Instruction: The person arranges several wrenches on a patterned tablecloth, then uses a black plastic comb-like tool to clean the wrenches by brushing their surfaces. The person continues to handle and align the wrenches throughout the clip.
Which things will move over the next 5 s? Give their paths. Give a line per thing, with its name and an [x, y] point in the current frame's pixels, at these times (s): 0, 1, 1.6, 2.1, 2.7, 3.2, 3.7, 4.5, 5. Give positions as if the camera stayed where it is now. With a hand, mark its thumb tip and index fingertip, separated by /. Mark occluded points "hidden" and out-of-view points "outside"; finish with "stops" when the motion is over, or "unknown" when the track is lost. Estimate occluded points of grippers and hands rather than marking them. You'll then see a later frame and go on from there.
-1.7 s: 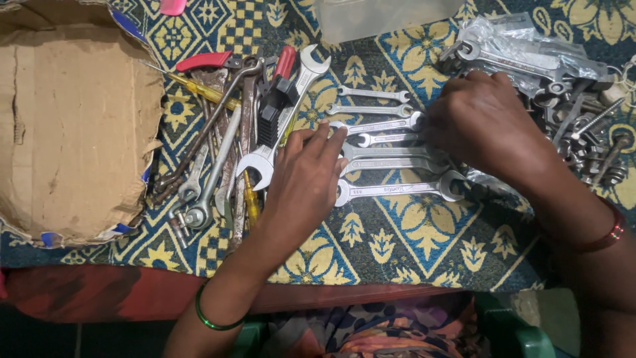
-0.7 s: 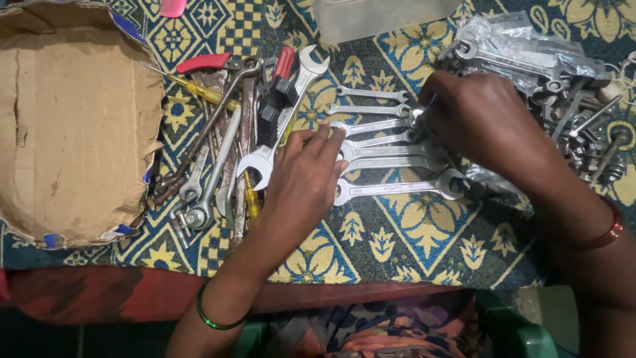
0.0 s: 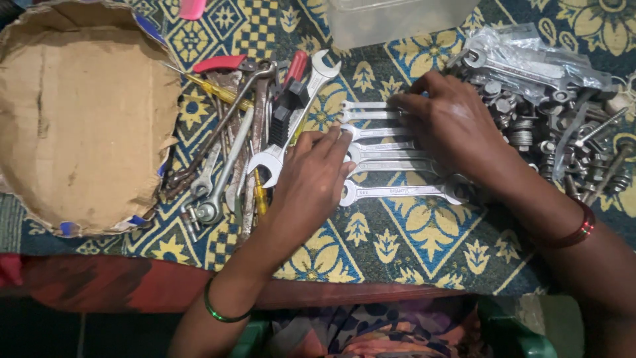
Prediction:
black plastic comb-like wrench holder: [286, 112] [286, 112] [286, 112] [280, 85] [325, 107] [325, 118] [324, 119] [331, 122] [335, 101]
largest silver open-end wrench: [296, 119] [296, 119] [296, 119] [300, 102] [365, 121] [353, 137] [351, 140] [353, 148] [356, 124]
left hand: [351, 164]/[345, 131] [354, 165]/[348, 132] [294, 127]/[250, 91] [286, 110]/[275, 111] [316, 122]/[327, 106] [298, 113]/[325, 125] [297, 115]/[325, 120] [304, 121]/[331, 126] [204, 99]/[317, 86]
right hand: [409, 121]/[396, 97] [411, 125]/[384, 101] [397, 120]/[382, 94] [391, 118]/[380, 91] [438, 68]/[411, 42] [429, 77]/[398, 94] [435, 94]/[405, 104] [438, 105]/[408, 110] [449, 85]/[418, 95]

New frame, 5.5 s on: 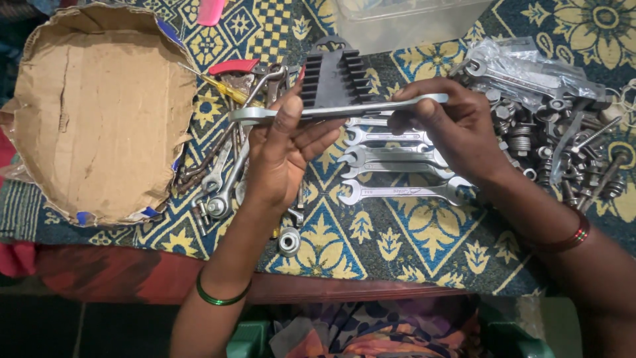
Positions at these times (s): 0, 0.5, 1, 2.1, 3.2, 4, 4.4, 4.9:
black plastic comb-like wrench holder: [334, 80] [335, 75] [292, 65] [308, 71] [369, 113] [366, 117] [377, 125] [378, 123]
largest silver open-end wrench: [340, 110] [340, 111] [301, 94] [312, 105] [347, 145] [346, 152] [354, 163] [355, 161]
large silver open-end wrench: [405, 192] [405, 192] [405, 192] [478, 138] [359, 139] [356, 148] [362, 158] [364, 154]
left hand: [290, 105]/[309, 82] [297, 108]/[306, 83] [254, 98]/[275, 88] [272, 104]/[287, 91] [311, 128]/[339, 114] [332, 133]/[339, 117] [340, 142]/[345, 124] [340, 137]/[346, 121]
right hand: [421, 107]/[402, 102] [423, 109]/[402, 104] [439, 140]/[435, 130] [545, 141]/[534, 146] [419, 166]/[407, 153] [404, 167]/[403, 151] [409, 178]/[395, 169] [406, 172]/[394, 158]

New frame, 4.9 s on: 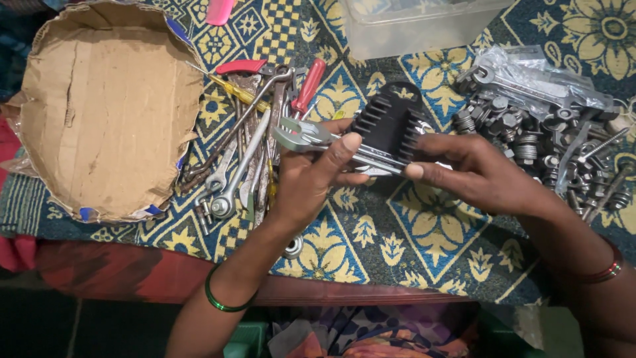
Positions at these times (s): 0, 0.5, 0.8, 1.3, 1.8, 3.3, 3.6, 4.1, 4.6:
black plastic comb-like wrench holder: [390, 124] [373, 110] [371, 102] [293, 60] [303, 66] [352, 91] [388, 119] stops
largest silver open-end wrench: [366, 162] [360, 144] [360, 140] [306, 101] [312, 107] [346, 130] [364, 151] [365, 153] [366, 158]
large silver open-end wrench: [376, 155] [370, 137] [369, 133] [311, 92] [317, 99] [349, 123] [367, 146] [367, 146] [369, 152]
medium-large silver open-end wrench: [404, 161] [404, 161] [404, 161] [404, 161] [401, 169] [461, 80] [378, 131] [371, 137] [371, 145]
left hand: [351, 138]/[356, 122] [341, 133]/[341, 109] [341, 131]/[339, 108] [267, 104]/[276, 95] [278, 107]/[286, 94] [314, 120]/[324, 102] [342, 139]/[354, 123] [343, 138]/[359, 139] [346, 141]/[354, 130]
right hand: [416, 175]/[402, 160] [412, 168]/[403, 130] [416, 167]/[402, 123] [426, 171]/[422, 155] [423, 177]/[417, 163] [522, 114]/[513, 96] [439, 149]/[429, 145] [426, 165]/[419, 154] [425, 168]/[409, 152]

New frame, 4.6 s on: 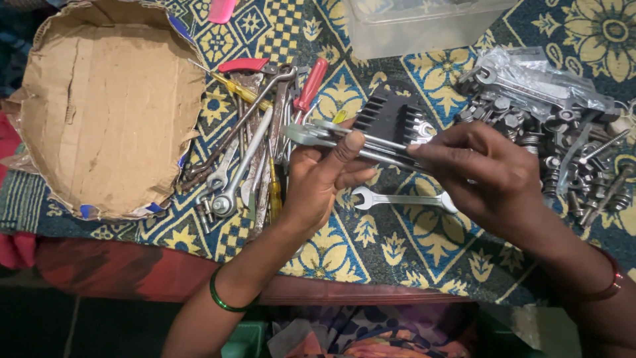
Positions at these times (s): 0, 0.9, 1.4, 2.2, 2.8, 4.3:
black plastic comb-like wrench holder: [391, 119] [385, 115] [403, 122] [391, 116] [392, 118] [364, 101]
largest silver open-end wrench: [372, 156] [369, 155] [376, 163] [369, 159] [371, 157] [360, 145]
large silver open-end wrench: [376, 149] [373, 146] [382, 155] [374, 151] [375, 150] [363, 138]
medium-large silver open-end wrench: [380, 141] [380, 141] [388, 147] [381, 142] [381, 141] [366, 130]
left hand: [352, 138]/[359, 127] [349, 135]/[351, 125] [362, 146]/[359, 127] [352, 136]/[353, 123] [335, 127]/[343, 104] [343, 131]/[348, 124]
right hand: [431, 167]/[416, 150] [418, 162]/[424, 123] [424, 166]/[410, 163] [413, 176]/[408, 145] [416, 170]/[406, 150] [451, 154]/[431, 97]

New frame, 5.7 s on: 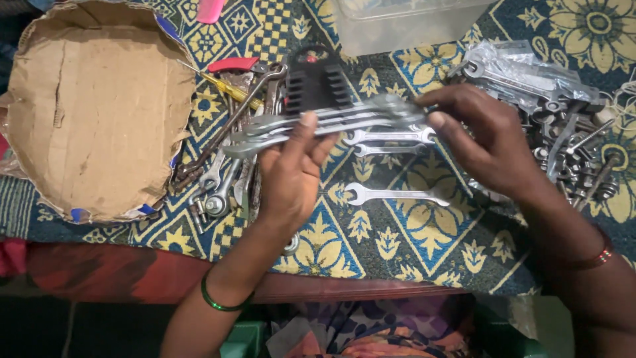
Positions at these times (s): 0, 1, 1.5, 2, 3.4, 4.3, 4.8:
black plastic comb-like wrench holder: [316, 85] [270, 69] [345, 97] [369, 116] [374, 124] [376, 129] [363, 122]
largest silver open-end wrench: [323, 130] [285, 112] [340, 143] [353, 157] [354, 165] [355, 165] [347, 161]
large silver open-end wrench: [324, 121] [285, 104] [343, 135] [357, 150] [359, 158] [359, 157] [351, 152]
medium-large silver open-end wrench: [324, 113] [283, 96] [345, 127] [359, 143] [364, 150] [363, 150] [355, 144]
medium silver open-end wrench: [397, 194] [398, 156] [373, 118] [363, 134] [372, 145] [367, 143] [359, 136]
left hand: [306, 123]/[309, 114] [264, 105]/[274, 99] [328, 132]/[328, 119] [349, 145]/[350, 138] [345, 140]/[350, 132] [336, 135]/[355, 129] [316, 126]/[344, 127]
right hand: [430, 118]/[416, 101] [429, 154]/[416, 147] [438, 129]/[429, 122] [414, 155]/[409, 138] [406, 164]/[388, 135] [399, 158]/[381, 156] [424, 136]/[392, 127]

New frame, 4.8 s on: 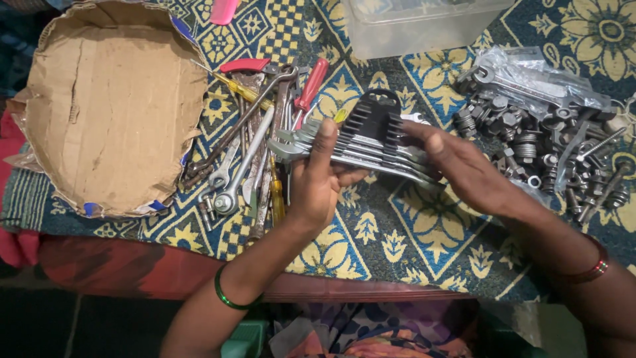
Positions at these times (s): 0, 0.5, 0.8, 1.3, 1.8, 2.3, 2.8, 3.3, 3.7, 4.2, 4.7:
black plastic comb-like wrench holder: [373, 127] [368, 119] [368, 121] [369, 120] [367, 121] [373, 112] [361, 110] [311, 90] [319, 94] [327, 94] [377, 115]
largest silver open-end wrench: [356, 164] [354, 159] [355, 160] [353, 159] [352, 160] [362, 154] [350, 151] [322, 132] [329, 135] [334, 138] [366, 161]
large silver open-end wrench: [360, 156] [358, 150] [360, 152] [357, 151] [357, 152] [364, 146] [353, 144] [323, 124] [328, 128] [334, 130] [369, 153]
medium-large silver open-end wrench: [364, 148] [361, 143] [363, 145] [361, 144] [360, 144] [366, 139] [355, 137] [322, 116] [327, 121] [333, 123] [371, 146]
medium silver open-end wrench: [368, 140] [365, 135] [366, 137] [365, 136] [363, 137] [368, 130] [357, 129] [321, 109] [327, 113] [332, 116] [372, 139]
medium-small silver open-end wrench: [393, 141] [393, 141] [393, 141] [393, 141] [393, 141] [393, 141] [393, 141] [393, 141] [394, 143] [427, 103] [390, 124]
left hand: [327, 129]/[354, 132] [311, 128]/[343, 131] [315, 129]/[346, 134] [294, 126]/[338, 115] [293, 127]/[342, 122] [356, 142]/[359, 134] [343, 137]/[344, 128] [301, 122]/[309, 110] [310, 125]/[316, 113] [314, 126]/[317, 113] [355, 147]/[358, 138]
right hand: [431, 142]/[399, 133] [415, 151]/[400, 135] [418, 152]/[404, 138] [419, 150]/[403, 143] [417, 153]/[402, 144] [426, 138]/[405, 139] [442, 130]/[415, 116] [422, 155]/[421, 141] [431, 153]/[430, 136] [461, 121]/[462, 115] [434, 136]/[438, 130]

